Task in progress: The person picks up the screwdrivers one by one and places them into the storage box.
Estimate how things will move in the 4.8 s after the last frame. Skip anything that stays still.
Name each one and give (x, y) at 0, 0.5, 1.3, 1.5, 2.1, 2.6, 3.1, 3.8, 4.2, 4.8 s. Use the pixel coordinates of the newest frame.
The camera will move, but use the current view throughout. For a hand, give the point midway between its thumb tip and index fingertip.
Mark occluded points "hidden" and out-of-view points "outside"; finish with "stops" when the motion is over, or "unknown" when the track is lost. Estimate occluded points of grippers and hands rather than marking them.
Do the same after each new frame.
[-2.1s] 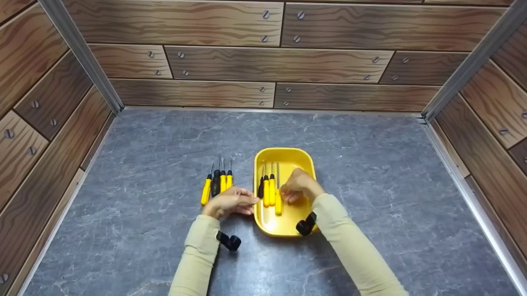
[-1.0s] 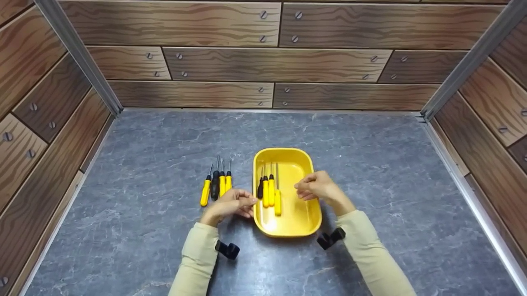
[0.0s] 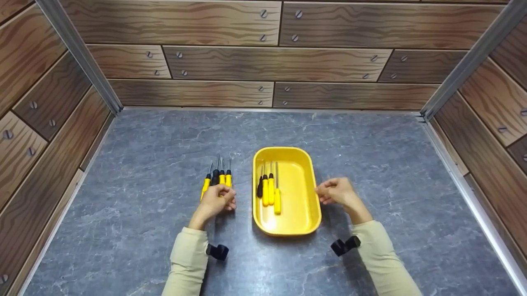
yellow screwdriver with black collar: (207, 183) (207, 183) (207, 183) (207, 183) (206, 186) (207, 186) (207, 185) (210, 183) (213, 181) (219, 177)
left hand: (244, 196) (230, 193) (209, 189) (208, 190) (213, 193) (216, 195) (215, 195) (216, 192) (220, 190) (226, 188)

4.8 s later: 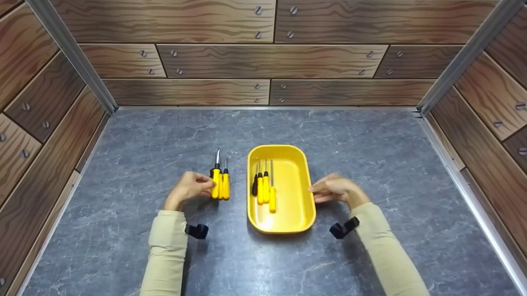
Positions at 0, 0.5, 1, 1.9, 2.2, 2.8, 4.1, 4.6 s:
yellow screwdriver with black collar: (216, 177) (224, 175) (233, 173) (252, 168) (257, 167) (270, 167) (286, 178) (291, 180)
left hand: (223, 187) (231, 186) (239, 184) (260, 179) (262, 178) (276, 179) (291, 188) (296, 188)

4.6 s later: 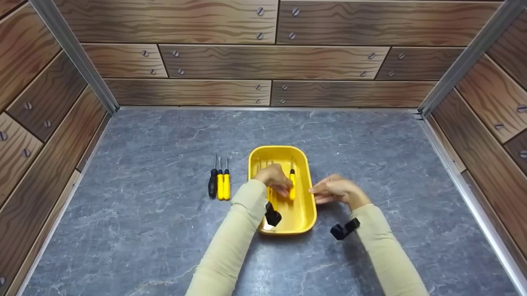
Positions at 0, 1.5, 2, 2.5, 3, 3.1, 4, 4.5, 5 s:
left hand: (297, 189) (302, 195) (303, 193) (302, 189) (303, 186) (303, 186) (299, 182) (286, 177) (273, 175)

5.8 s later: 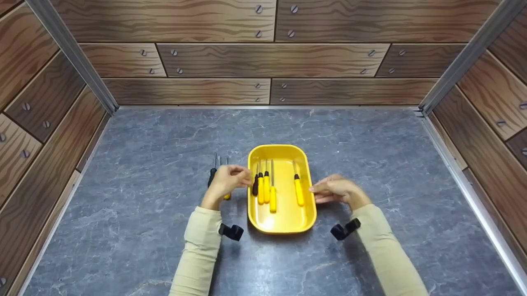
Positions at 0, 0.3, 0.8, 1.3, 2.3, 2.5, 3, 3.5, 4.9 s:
left hand: (258, 175) (253, 175) (239, 176) (229, 179) (219, 185) stops

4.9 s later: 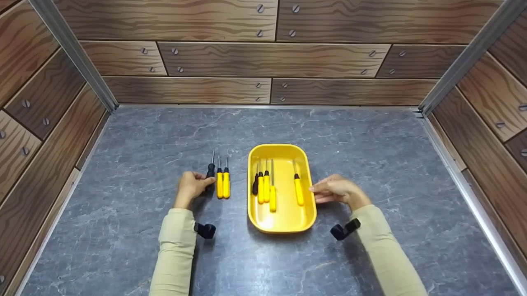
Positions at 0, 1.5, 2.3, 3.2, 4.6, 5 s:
large black-handled screwdriver: (211, 174) (217, 171) (222, 170) (228, 170) (234, 168) (240, 166)
left hand: (220, 183) (226, 183) (230, 182) (235, 181) (242, 181) (248, 180)

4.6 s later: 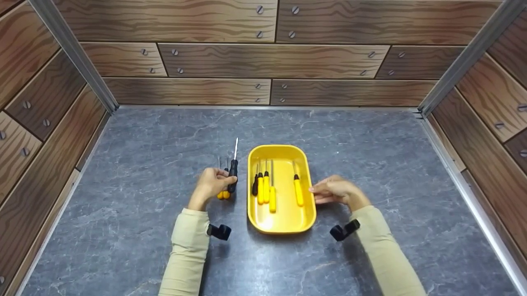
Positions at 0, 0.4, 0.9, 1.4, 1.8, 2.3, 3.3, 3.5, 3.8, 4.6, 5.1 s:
large black-handled screwdriver: (234, 169) (240, 167) (240, 167) (244, 168) (247, 167) (251, 166) (261, 164) (264, 165) (268, 165) (273, 166) (276, 168)
left hand: (241, 182) (248, 180) (250, 179) (254, 181) (257, 180) (261, 179) (271, 178) (273, 179) (277, 179) (282, 181) (284, 182)

